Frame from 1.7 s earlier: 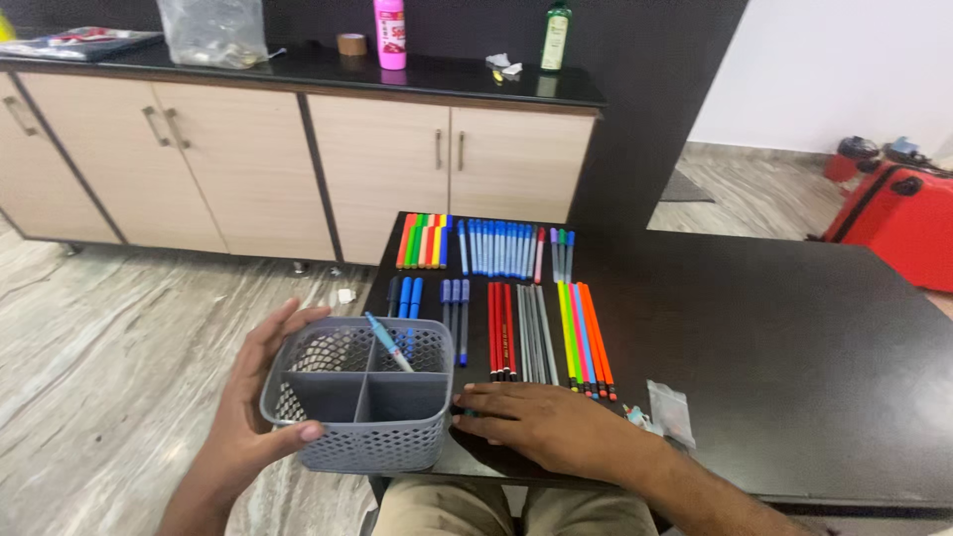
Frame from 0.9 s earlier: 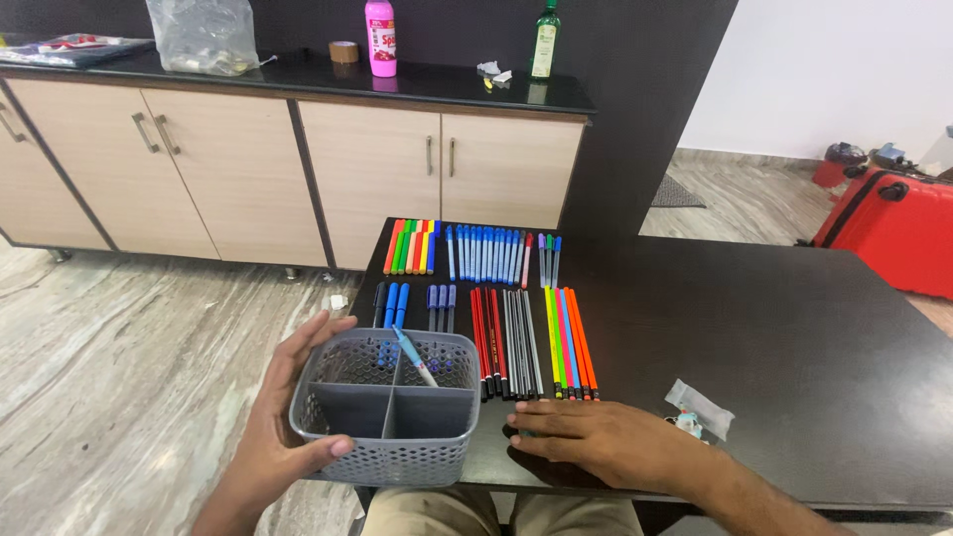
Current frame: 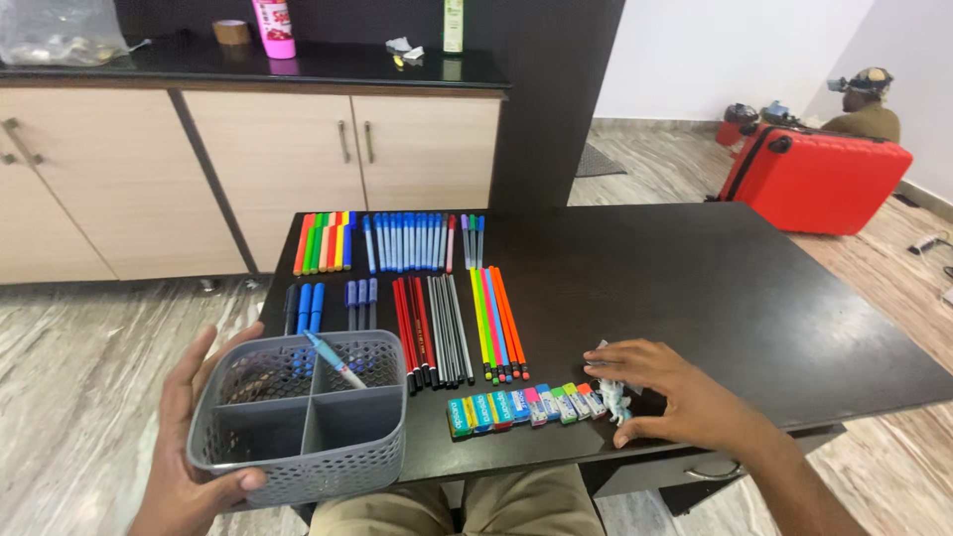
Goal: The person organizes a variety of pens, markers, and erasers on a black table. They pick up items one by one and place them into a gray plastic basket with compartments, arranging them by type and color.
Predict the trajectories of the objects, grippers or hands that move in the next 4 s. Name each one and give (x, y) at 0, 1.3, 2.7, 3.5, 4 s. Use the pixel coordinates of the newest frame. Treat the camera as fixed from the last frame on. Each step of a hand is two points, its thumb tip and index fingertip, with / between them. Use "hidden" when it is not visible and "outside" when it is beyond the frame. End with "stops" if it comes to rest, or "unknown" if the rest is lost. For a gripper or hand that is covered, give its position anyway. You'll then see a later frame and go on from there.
gray plastic compartment basket: (302, 417) (302, 417) (335, 419) stops
small clear bag with blue trinkets: (616, 387) (636, 376) (622, 410) stops
pair of orange pencils: (508, 320) (508, 320) (533, 306) (564, 273) (563, 203)
left hand: (269, 472)/(209, 326) (275, 460)/(209, 327) (234, 454)/(263, 350) stops
right hand: (615, 449)/(589, 373) (643, 413)/(647, 356) (537, 323)/(553, 311) (568, 290)/(577, 283) (559, 227)/(554, 221)

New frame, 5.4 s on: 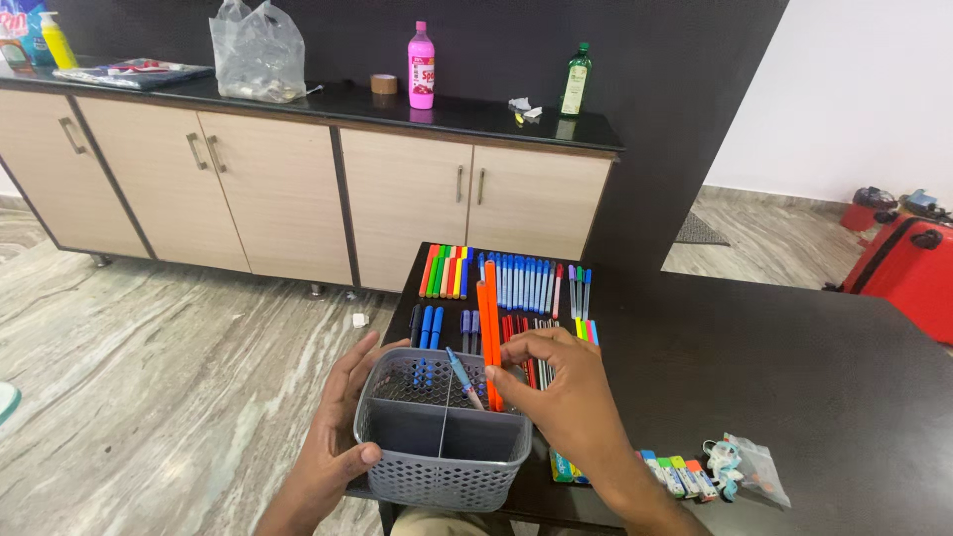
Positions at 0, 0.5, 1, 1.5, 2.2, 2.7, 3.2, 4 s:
pair of orange pencils: (490, 337) (462, 354) stops
blue and green pencil pair: (590, 331) (590, 331) (590, 331) (617, 383) (628, 372) (645, 261) (538, 283) (474, 346)
right hand: (492, 375)/(501, 357) (499, 362)/(506, 336) (593, 349)/(608, 350) (580, 367)/(605, 371) (607, 351)/(620, 358) (646, 263)/(641, 260) (536, 281)/(533, 273) (466, 353)/(480, 305)

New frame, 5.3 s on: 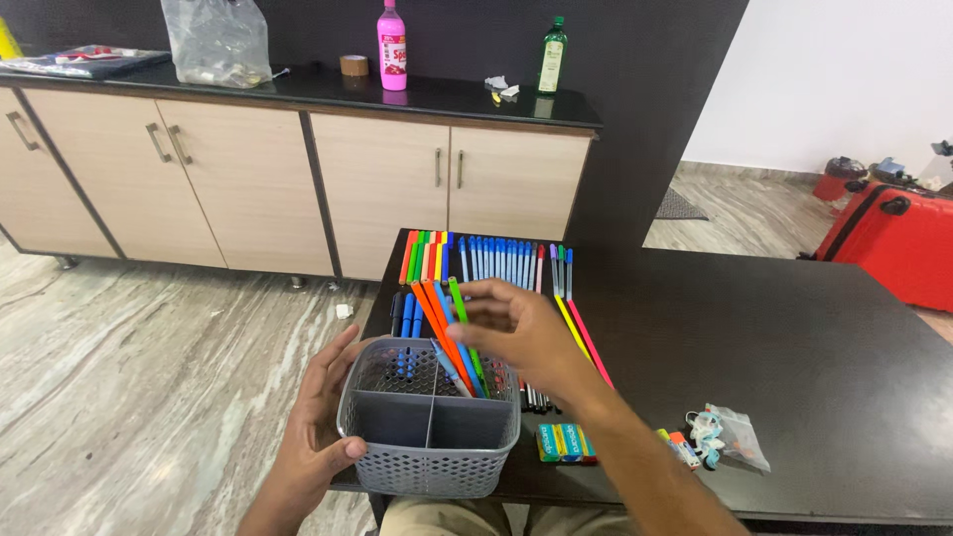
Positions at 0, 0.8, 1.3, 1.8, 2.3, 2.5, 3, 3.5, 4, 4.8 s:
pink pencil: (590, 344) (593, 339) (590, 339) (613, 329) (579, 251) (513, 269) (479, 307) (406, 382) (406, 382) (481, 315)
yellow pencil: (575, 332) (588, 342) (590, 342) (614, 336) (594, 240) (525, 249) (485, 296) (461, 316) (459, 333) (459, 333)
right hand: (449, 331)/(454, 296) (589, 358)/(609, 350) (594, 358)/(611, 357) (610, 343)/(623, 342) (580, 272)/(572, 271) (515, 286)/(511, 282) (481, 328)/(484, 323) (470, 347)/(472, 345) (444, 376)/(471, 334) (475, 297)/(474, 302)

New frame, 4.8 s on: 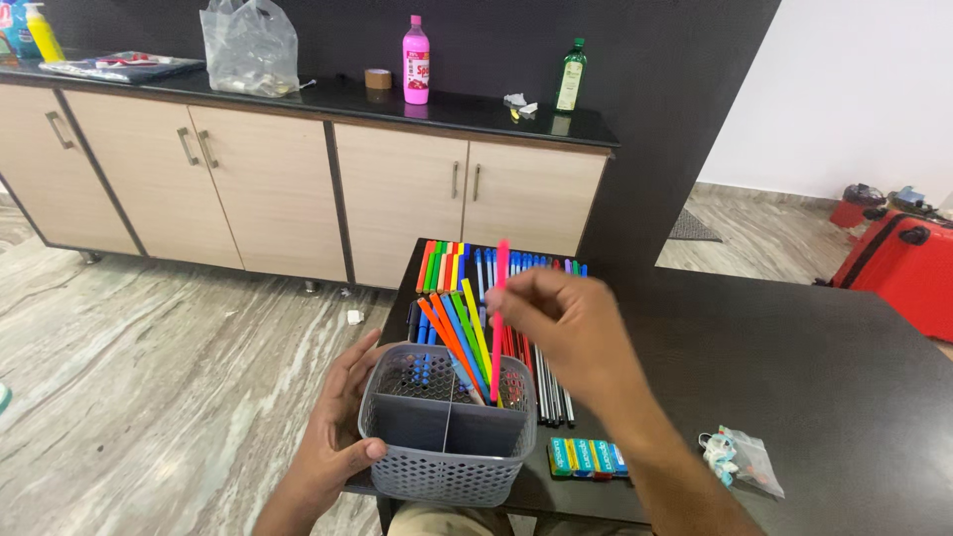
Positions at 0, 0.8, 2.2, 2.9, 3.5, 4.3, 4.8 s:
pink pencil: (499, 320) (487, 337) stops
bunch of gray striped pencils: (557, 384) (557, 384) (576, 365) (572, 328) (569, 331) (595, 326) (577, 344)
pair of gray striped pencils: (546, 384) (546, 384) (570, 368) (568, 328) (567, 334) (597, 325) (566, 378)
right hand: (494, 302)/(492, 308) (527, 311)/(531, 313) (563, 366)/(582, 354) (567, 358)/(581, 354) (575, 363)/(586, 358) (594, 336)/(600, 338) (584, 355)/(590, 351)

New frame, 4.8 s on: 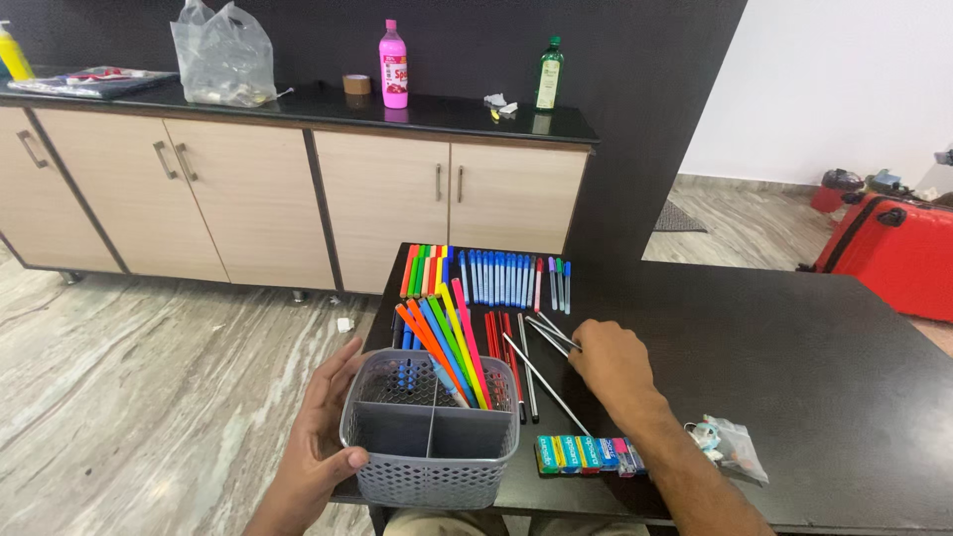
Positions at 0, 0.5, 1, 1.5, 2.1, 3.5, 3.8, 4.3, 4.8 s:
bunch of gray striped pencils: (563, 345) (570, 295) (500, 302) (488, 341) (472, 348) stops
pair of gray striped pencils: (546, 384) (546, 384) (546, 384) (546, 384) (546, 384) (556, 385) (560, 297) (486, 333) (487, 343)
left hand: (368, 451)/(353, 346) (370, 451)/(355, 348) (371, 453)/(356, 347) (371, 456)/(358, 347) (371, 455)/(358, 348) (370, 458)/(362, 343) (382, 464)/(366, 343) stops
right hand: (572, 356)/(577, 351) (560, 297)/(554, 293) (492, 314)/(493, 299) (500, 338)/(509, 300) (528, 329)/(527, 310) (551, 386)/(559, 383) (560, 312)/(557, 309) (489, 350)/(495, 332) (534, 333)/(540, 334)

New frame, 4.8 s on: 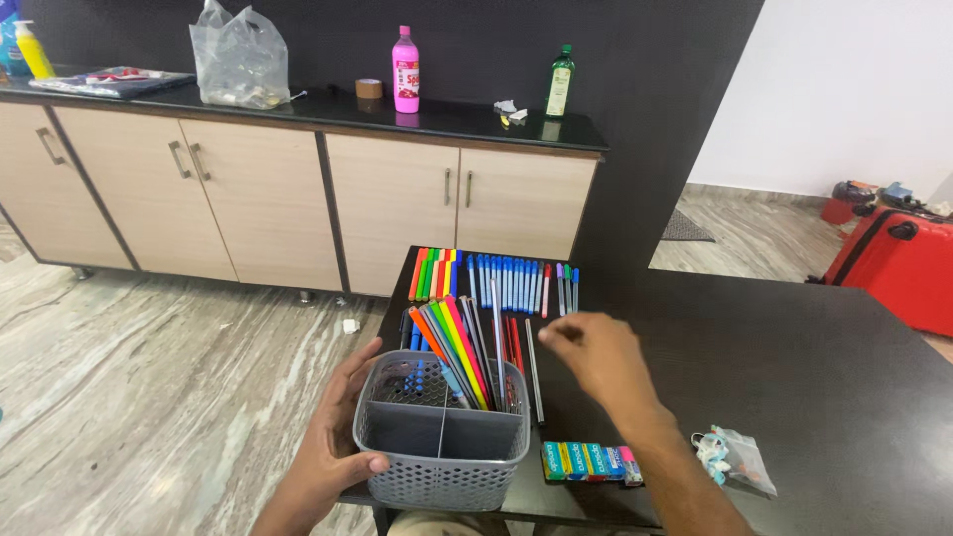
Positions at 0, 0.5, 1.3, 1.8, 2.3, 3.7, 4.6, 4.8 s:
pair of gray striped pencils: (497, 342) (497, 342) (497, 342) (497, 342) (497, 342) (477, 345) stops
single gray striped pencil: (535, 372) (538, 369) (543, 377) (574, 301) (502, 328) (482, 343) (492, 344) (492, 344)
right hand: (541, 335)/(547, 336) (515, 365)/(540, 370) (523, 364)/(541, 374) (575, 291)/(571, 298) (507, 347)/(513, 346) (467, 374)/(473, 368) (514, 370)/(529, 369) (520, 368)/(532, 365)

